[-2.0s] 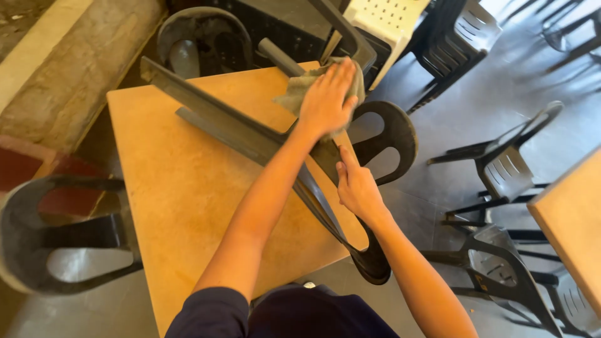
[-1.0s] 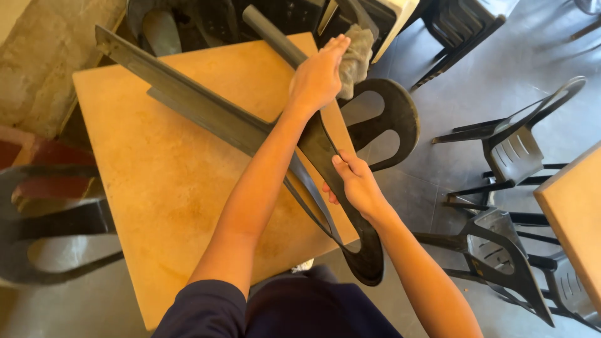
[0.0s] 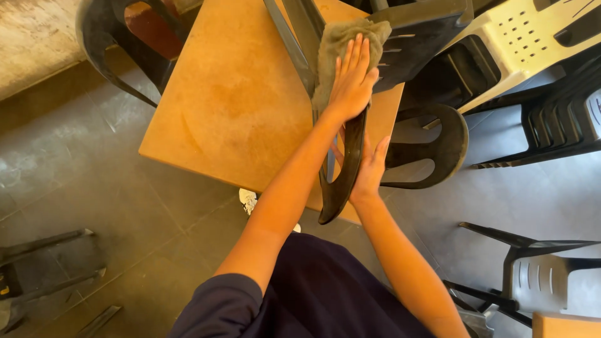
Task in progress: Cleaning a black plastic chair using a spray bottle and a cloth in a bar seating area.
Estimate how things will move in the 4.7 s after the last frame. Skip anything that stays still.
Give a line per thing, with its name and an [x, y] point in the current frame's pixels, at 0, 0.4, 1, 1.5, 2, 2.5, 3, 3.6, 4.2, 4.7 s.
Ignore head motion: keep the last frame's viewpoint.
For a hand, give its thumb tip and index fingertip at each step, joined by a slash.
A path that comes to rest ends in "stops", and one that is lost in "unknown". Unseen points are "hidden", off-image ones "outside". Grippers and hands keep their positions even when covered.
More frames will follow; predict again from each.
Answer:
black plastic chair: [352, 66] [356, 72] [349, 80] [342, 44] [333, 31] [331, 28] [330, 6] [338, 47] [352, 26] [354, 30]
gray-green cloth: [346, 56] [351, 159] [342, 150] [322, 54] outside [317, 16] [314, 20] [313, 64] [325, 34] [349, 52]
left hand: [376, 73]/[367, 43] [360, 192]/[349, 155] [342, 173]/[348, 152] [310, 48]/[326, 47] outside [319, 19]/[313, 6] [329, 11]/[330, 29] [305, 62]/[305, 63] [334, 28]/[330, 37] [370, 67]/[369, 59]
right hand: [393, 136]/[359, 115] [403, 149]/[373, 123] [395, 141]/[369, 129] [356, 20]/[361, 6] [345, 20]/[343, 26] [346, 19]/[344, 26] outside [332, 38]/[354, 22] [361, 44]/[387, 34] [375, 88]/[388, 86]

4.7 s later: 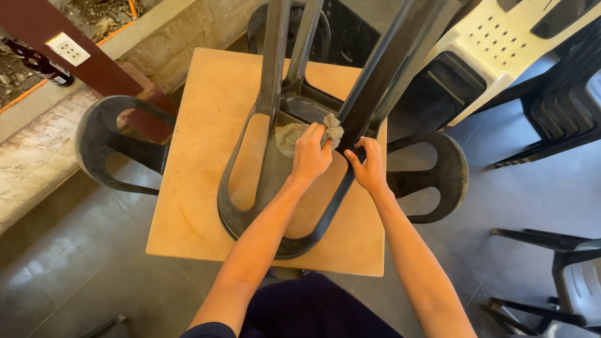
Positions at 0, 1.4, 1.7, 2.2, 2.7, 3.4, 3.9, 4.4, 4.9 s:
black plastic chair: [310, 113] [301, 107] [303, 109] [304, 113] [291, 125] [289, 147] [297, 137] [298, 133] [306, 130]
gray-green cloth: [308, 135] [277, 126] [291, 123] [279, 149] [265, 172] [285, 143] [266, 174] [276, 158] [287, 144]
left hand: [330, 142]/[327, 137] [283, 148]/[284, 125] [302, 149]/[315, 127] [286, 165]/[289, 145] [263, 196]/[266, 177] [278, 160]/[291, 147] [264, 181]/[265, 184] [274, 176]/[283, 156] [286, 161]/[294, 134]
right hand: [344, 151]/[356, 146] [360, 119]/[370, 114] [362, 118]/[362, 113] [368, 114]/[366, 107] [360, 125]/[368, 115] [298, 204]/[323, 185] [298, 202]/[323, 183] [299, 204]/[321, 186] [301, 199]/[325, 182]

